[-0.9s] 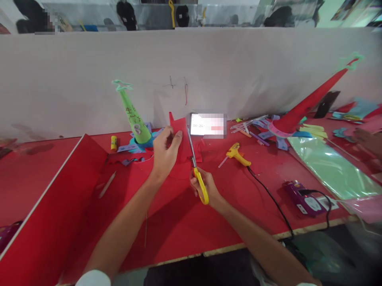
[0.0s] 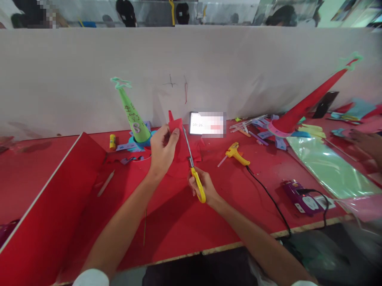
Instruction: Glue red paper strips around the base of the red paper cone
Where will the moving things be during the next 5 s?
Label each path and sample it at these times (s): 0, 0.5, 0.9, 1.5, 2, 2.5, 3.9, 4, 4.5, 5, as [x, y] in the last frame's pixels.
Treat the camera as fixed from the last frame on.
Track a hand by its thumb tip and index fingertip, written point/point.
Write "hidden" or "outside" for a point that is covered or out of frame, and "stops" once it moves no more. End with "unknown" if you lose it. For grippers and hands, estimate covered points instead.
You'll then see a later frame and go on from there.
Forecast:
yellow-handled scissors: [193, 166] [195, 165] [196, 165] [197, 165] [199, 163] [200, 164] [211, 160] [209, 161] [219, 159] [198, 165]
folded red paper strip: [178, 138] [184, 143] [186, 144] [186, 144] [180, 142] [177, 139] [191, 154] [193, 154] [202, 150] [189, 142]
left hand: [181, 127]/[171, 142] [185, 134]/[175, 145] [186, 135]/[176, 146] [186, 134]/[175, 146] [181, 127]/[176, 135] [181, 129]/[177, 132] [187, 152]/[184, 150] [190, 149]/[186, 146] [204, 146]/[194, 156] unknown
right hand: [188, 176]/[190, 179] [191, 175]/[189, 178] [192, 175]/[189, 178] [187, 175]/[192, 178] [194, 171]/[194, 177] [195, 171]/[195, 177] [193, 165]/[200, 167] [191, 166]/[199, 169] [198, 163]/[205, 171] [193, 172]/[190, 173]

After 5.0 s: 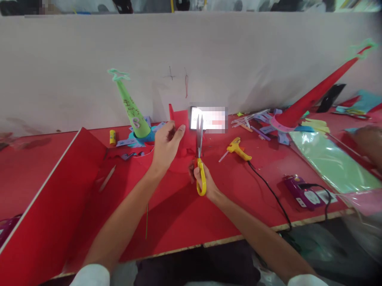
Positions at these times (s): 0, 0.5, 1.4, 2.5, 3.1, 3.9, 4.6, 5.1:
yellow-handled scissors: [199, 160] [192, 164] [190, 167] [189, 167] [189, 166] [189, 166] [189, 166] [193, 164]
folded red paper strip: [190, 136] [173, 126] [170, 124] [168, 124] [168, 124] [167, 123] [168, 122] [182, 130]
right hand: [194, 167]/[191, 168] [189, 174]/[188, 178] [186, 176]/[188, 180] [185, 177]/[188, 181] [184, 177]/[189, 180] [181, 179]/[188, 181] [186, 176]/[187, 180] [190, 176]/[186, 177]

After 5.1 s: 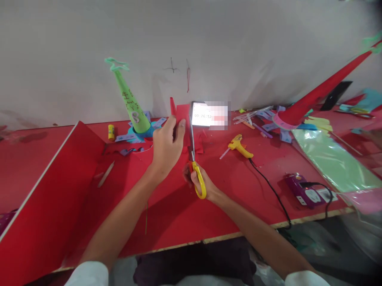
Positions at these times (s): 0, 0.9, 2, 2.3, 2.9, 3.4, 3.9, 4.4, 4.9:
yellow-handled scissors: [194, 160] [195, 160] [192, 162] [195, 161] [196, 161] [202, 158] [202, 158] [191, 165] [189, 167]
folded red paper strip: [184, 125] [183, 126] [179, 130] [186, 134] [186, 134] [187, 133] [184, 132] [171, 123] [164, 120]
left hand: [187, 119]/[175, 135] [187, 119]/[173, 136] [185, 118]/[177, 133] [190, 123]/[178, 138] [192, 122]/[178, 139] [191, 121]/[187, 133] [189, 118]/[184, 125] [179, 113]/[167, 127] [168, 111]/[161, 122]
right hand: [191, 172]/[186, 173] [191, 170]/[191, 174] [188, 174]/[187, 177] [190, 173]/[186, 174] [191, 172]/[191, 175] [198, 166]/[194, 171] [197, 166]/[195, 171] [190, 177]/[184, 179] [188, 179]/[188, 181]

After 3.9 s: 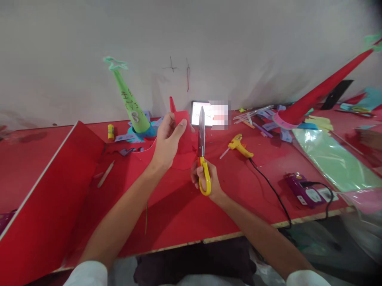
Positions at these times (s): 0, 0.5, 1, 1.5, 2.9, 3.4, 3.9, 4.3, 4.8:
yellow-handled scissors: [202, 157] [191, 165] [189, 167] [189, 167] [188, 167] [189, 167] [198, 159] [201, 156] [198, 158]
folded red paper strip: [184, 131] [171, 122] [164, 119] [160, 117] [160, 118] [159, 117] [163, 122] [167, 128] [174, 119]
left hand: [188, 117]/[184, 125] [179, 113]/[166, 127] [168, 110]/[160, 121] [163, 109]/[156, 122] [163, 109]/[156, 122] [162, 109]/[155, 121] [161, 107]/[163, 116] [170, 111]/[168, 119] [170, 112]/[171, 123]
right hand: [197, 166]/[195, 171] [190, 177]/[184, 179] [187, 179]/[188, 181] [187, 179]/[191, 181] [187, 179]/[189, 182] [183, 181]/[189, 181] [195, 168]/[192, 174] [200, 163]/[192, 173] [197, 167]/[191, 174]

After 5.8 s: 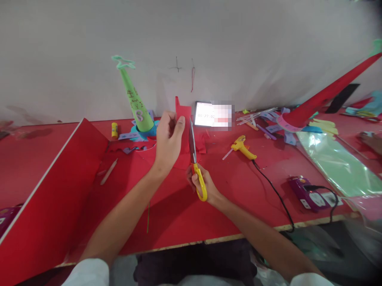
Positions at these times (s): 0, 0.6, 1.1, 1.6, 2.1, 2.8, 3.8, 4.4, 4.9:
yellow-handled scissors: [195, 163] [193, 166] [192, 167] [195, 165] [198, 163] [199, 162] [200, 163] [201, 161] [203, 160]
folded red paper strip: [184, 127] [175, 123] [175, 123] [181, 126] [188, 131] [190, 133] stops
left hand: [187, 115]/[180, 127] [176, 111]/[168, 133] [177, 113]/[170, 134] [183, 118]/[175, 137] [188, 123]/[179, 141] [191, 125]/[180, 142] [192, 125]/[181, 143] stops
right hand: [192, 174]/[188, 176] [191, 178]/[186, 180] [190, 179]/[188, 181] [192, 177]/[188, 179] [195, 174]/[190, 176] [196, 174]/[192, 176] [190, 175]/[193, 176] [198, 173]/[193, 175] [197, 169]/[195, 173]

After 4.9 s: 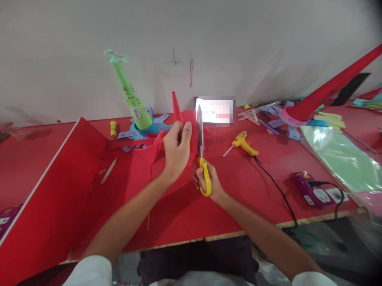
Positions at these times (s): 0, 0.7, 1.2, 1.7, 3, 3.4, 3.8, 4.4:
yellow-handled scissors: [202, 157] [194, 162] [195, 162] [195, 163] [199, 161] [199, 162] [199, 161] [192, 165]
folded red paper strip: [189, 131] [180, 124] [181, 125] [183, 126] [187, 130] [189, 131] [180, 124] [172, 120]
left hand: [191, 121]/[180, 140] [182, 116]/[171, 135] [183, 118]/[174, 137] [186, 118]/[175, 138] [189, 120]/[178, 139] [190, 121]/[180, 140] [182, 115]/[173, 136] [172, 110]/[167, 132]
right hand: [196, 167]/[195, 171] [192, 173]/[187, 176] [190, 174]/[188, 176] [183, 177]/[187, 177] [198, 172]/[190, 175] [195, 175]/[189, 177] [200, 172]/[187, 176] [190, 176]/[188, 179]

